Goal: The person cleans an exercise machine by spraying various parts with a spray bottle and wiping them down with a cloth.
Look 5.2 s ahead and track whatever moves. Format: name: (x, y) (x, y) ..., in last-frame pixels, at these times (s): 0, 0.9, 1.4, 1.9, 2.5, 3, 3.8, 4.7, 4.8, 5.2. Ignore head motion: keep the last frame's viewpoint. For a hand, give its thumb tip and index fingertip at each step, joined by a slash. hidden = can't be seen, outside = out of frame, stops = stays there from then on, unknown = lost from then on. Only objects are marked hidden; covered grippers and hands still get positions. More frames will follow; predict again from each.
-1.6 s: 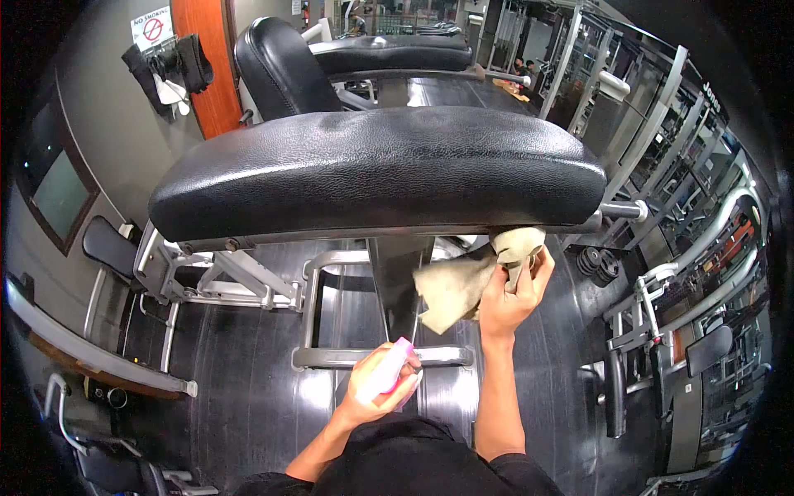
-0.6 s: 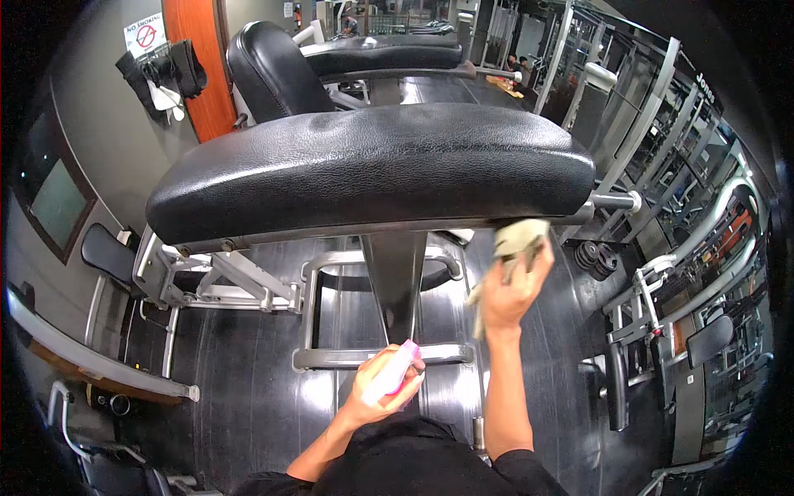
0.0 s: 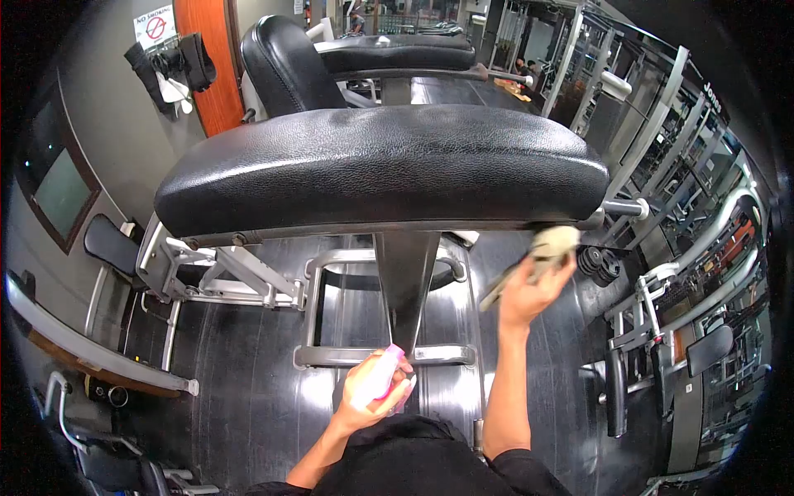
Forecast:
beige cleaning cloth: (546, 250) (463, 257) (583, 246) (583, 245) (593, 257) (593, 240) (611, 127) (614, 129) (613, 129) (617, 107)
pink spray bottle: (383, 378) (398, 377) (382, 379) (390, 380) (420, 353) (433, 353) (495, 316) (515, 298) (514, 300) (522, 302)
left hand: (408, 385)/(405, 360) (419, 385)/(419, 362) (406, 386)/(403, 369) (415, 388)/(411, 372) (442, 368)/(444, 349) (454, 368)/(461, 349) (514, 323)/(518, 304) (535, 302)/(535, 286) (535, 305)/(534, 289) (541, 308)/(541, 290)
right hand: (529, 259)/(548, 243) (470, 275)/(476, 249) (587, 242)/(602, 218) (589, 239)/(594, 214) (606, 217)/(603, 192) (604, 239)/(604, 208) (605, 158)/(610, 129) (585, 57)/(577, 74) (589, 58)/(574, 68) (613, 80)/(599, 61)

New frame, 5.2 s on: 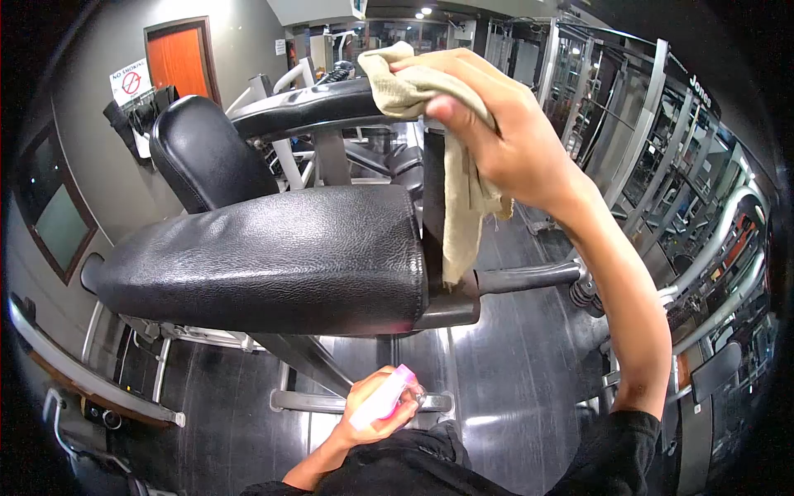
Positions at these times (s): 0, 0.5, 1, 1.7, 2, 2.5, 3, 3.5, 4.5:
beige cleaning cloth: (453, 143) (456, 131) (449, 130) (436, 132) (459, 110) (451, 238) (504, 270) (533, 266) (416, 352)
pink spray bottle: (388, 397) (429, 385) (453, 390) (470, 413) (476, 419) (511, 425) (550, 420) (529, 419) (516, 421)
left hand: (416, 403)/(414, 385) (455, 382)/(447, 370) (472, 378)/(464, 378) (483, 396)/(473, 393) (487, 405)/(475, 400) (521, 407)/(510, 404) (557, 403)/(547, 402) (537, 401)/(530, 400) (525, 403)/(513, 401)
right hand: (421, 99)/(410, 73) (406, 106)/(430, 82) (427, 118)/(406, 89) (423, 88)/(416, 67) (459, 96)/(459, 66) (456, 204)/(422, 191) (519, 270)/(500, 256) (537, 257)/(517, 251) (442, 336)/(431, 332)

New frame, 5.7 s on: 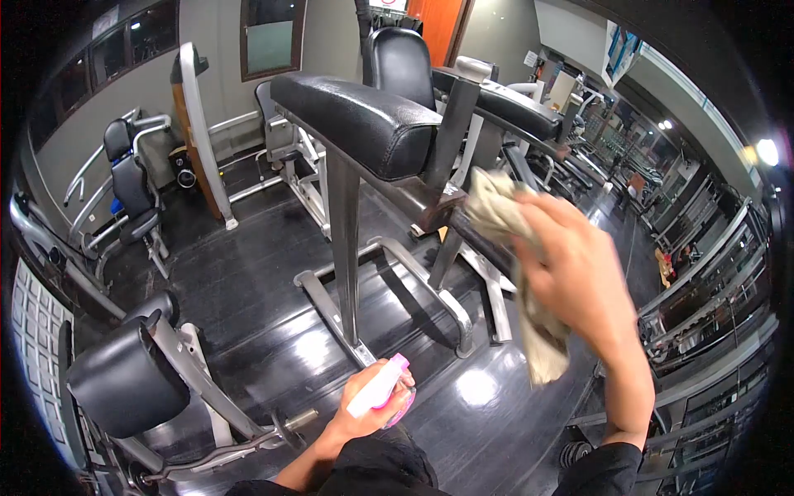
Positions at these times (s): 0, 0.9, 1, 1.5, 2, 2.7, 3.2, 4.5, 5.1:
beige cleaning cloth: (511, 248) (453, 223) (447, 250) (477, 231) (537, 296) (541, 307) (379, 290) (370, 229) (354, 279)
pink spray bottle: (385, 389) (379, 389) (374, 388) (353, 378) (344, 377) (338, 391) (310, 363) (307, 350) (295, 373)
left hand: (407, 395)/(406, 378) (402, 393)/(401, 376) (397, 393)/(395, 376) (374, 382)/(371, 367) (365, 378)/(360, 363) (360, 392)/(354, 375) (329, 365)/(325, 349) (322, 350)/(318, 337) (309, 368)/(302, 354)
right hand: (525, 250)/(522, 225) (488, 267)/(469, 243) (494, 278)/(479, 259) (490, 223)/(488, 219) (565, 272)/(548, 272) (568, 303)/(556, 284) (391, 269)/(385, 264) (358, 236)/(360, 232) (354, 277)/(360, 274)

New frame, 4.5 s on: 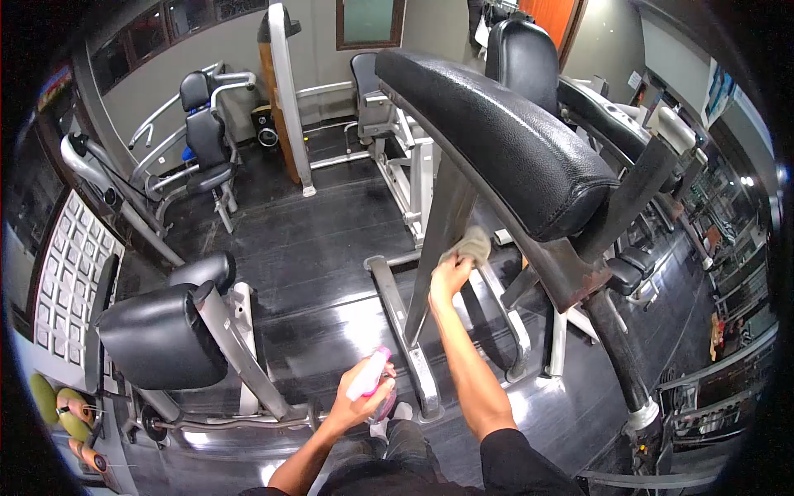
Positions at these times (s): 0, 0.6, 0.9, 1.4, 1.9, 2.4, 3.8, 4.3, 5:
beige cleaning cloth: (469, 248) (434, 291) (450, 235) (578, 270) (564, 336) (598, 305) (573, 332) (571, 272) (580, 240)
pink spray bottle: (373, 379) (354, 401) (372, 413) (398, 448) (468, 444) (529, 423) (624, 381) (610, 351) (603, 366)
left hand: (390, 383)/(390, 368) (371, 399)/(367, 383) (390, 413)/(388, 396) (422, 455)/(424, 432) (490, 450)/(495, 427) (540, 412)/(539, 397) (631, 359)/(627, 357) (614, 324)/(611, 329) (608, 343)/(601, 344)
right hand: (454, 253)/(456, 248) (435, 289)/(441, 287) (464, 244)/(465, 240) (596, 267)/(590, 248) (572, 326)/(575, 305) (609, 301)/(610, 280) (584, 317)/(570, 299) (584, 259)/(568, 241) (580, 256)/(584, 243)

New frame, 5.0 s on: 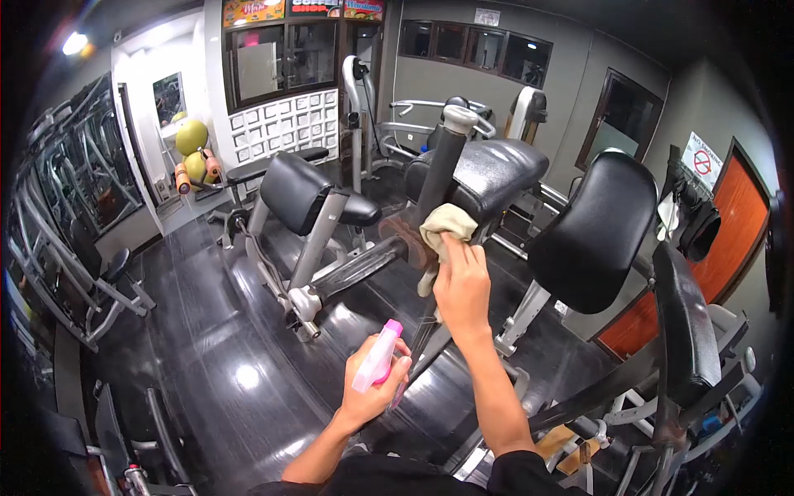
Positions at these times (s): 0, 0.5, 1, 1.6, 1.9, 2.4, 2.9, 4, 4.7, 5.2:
beige cleaning cloth: (444, 233) (436, 233) (427, 238) (434, 276) (413, 255) (335, 267) (341, 260) (438, 290) (500, 295) (515, 278)
pink spray bottle: (381, 361) (364, 371) (344, 376) (330, 370) (322, 370) (307, 376) (303, 382) (355, 383) (461, 326) (501, 282)
left hand: (407, 361)/(401, 344) (389, 371)/(384, 355) (368, 377)/(362, 364) (352, 372)/(346, 358) (345, 371)/(338, 356) (332, 374)/(325, 361) (323, 378)/(317, 364) (378, 381)/(374, 370) (478, 313)/(470, 307) (509, 275)/(507, 272)
right hand: (448, 259)/(443, 235) (448, 255)/(441, 228) (438, 265)/(427, 246) (422, 295)/(425, 271) (403, 291)/(404, 267) (346, 297)/(346, 273) (339, 286)/(351, 268) (448, 291)/(451, 279) (511, 294)/(509, 285) (522, 278)/(518, 270)

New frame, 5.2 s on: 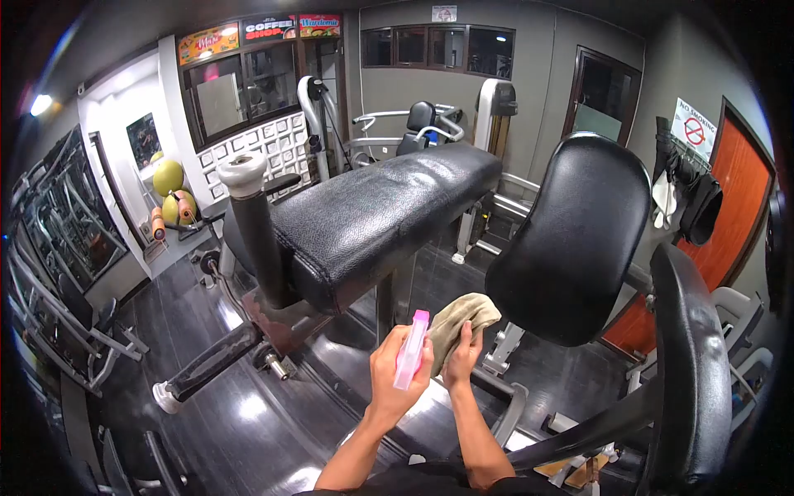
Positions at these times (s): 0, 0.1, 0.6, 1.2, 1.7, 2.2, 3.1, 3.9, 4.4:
beige cleaning cloth: (462, 322) (464, 318) (386, 252) (457, 214) (429, 230) (501, 168) (420, 235) (329, 364) (336, 347)
pink spray bottle: (412, 351) (418, 349) (394, 394) (399, 410) (399, 411) (412, 406) (398, 427) (374, 439) (362, 439)
left hand: (425, 341)/(421, 337) (427, 337)/(424, 334) (416, 377)/(406, 372) (421, 392)/(411, 387) (415, 393)/(405, 391) (431, 388)/(422, 384) (416, 408)/(408, 404) (385, 422)/(376, 419) (374, 421)/(363, 420)
right hand: (469, 322)/(466, 311) (468, 318)/(466, 305) (365, 284)/(366, 258) (430, 229)/(435, 208) (400, 260)/(405, 234) (495, 153)/(493, 156) (383, 271)/(390, 246) (322, 360)/(311, 343) (330, 355)/(321, 328)

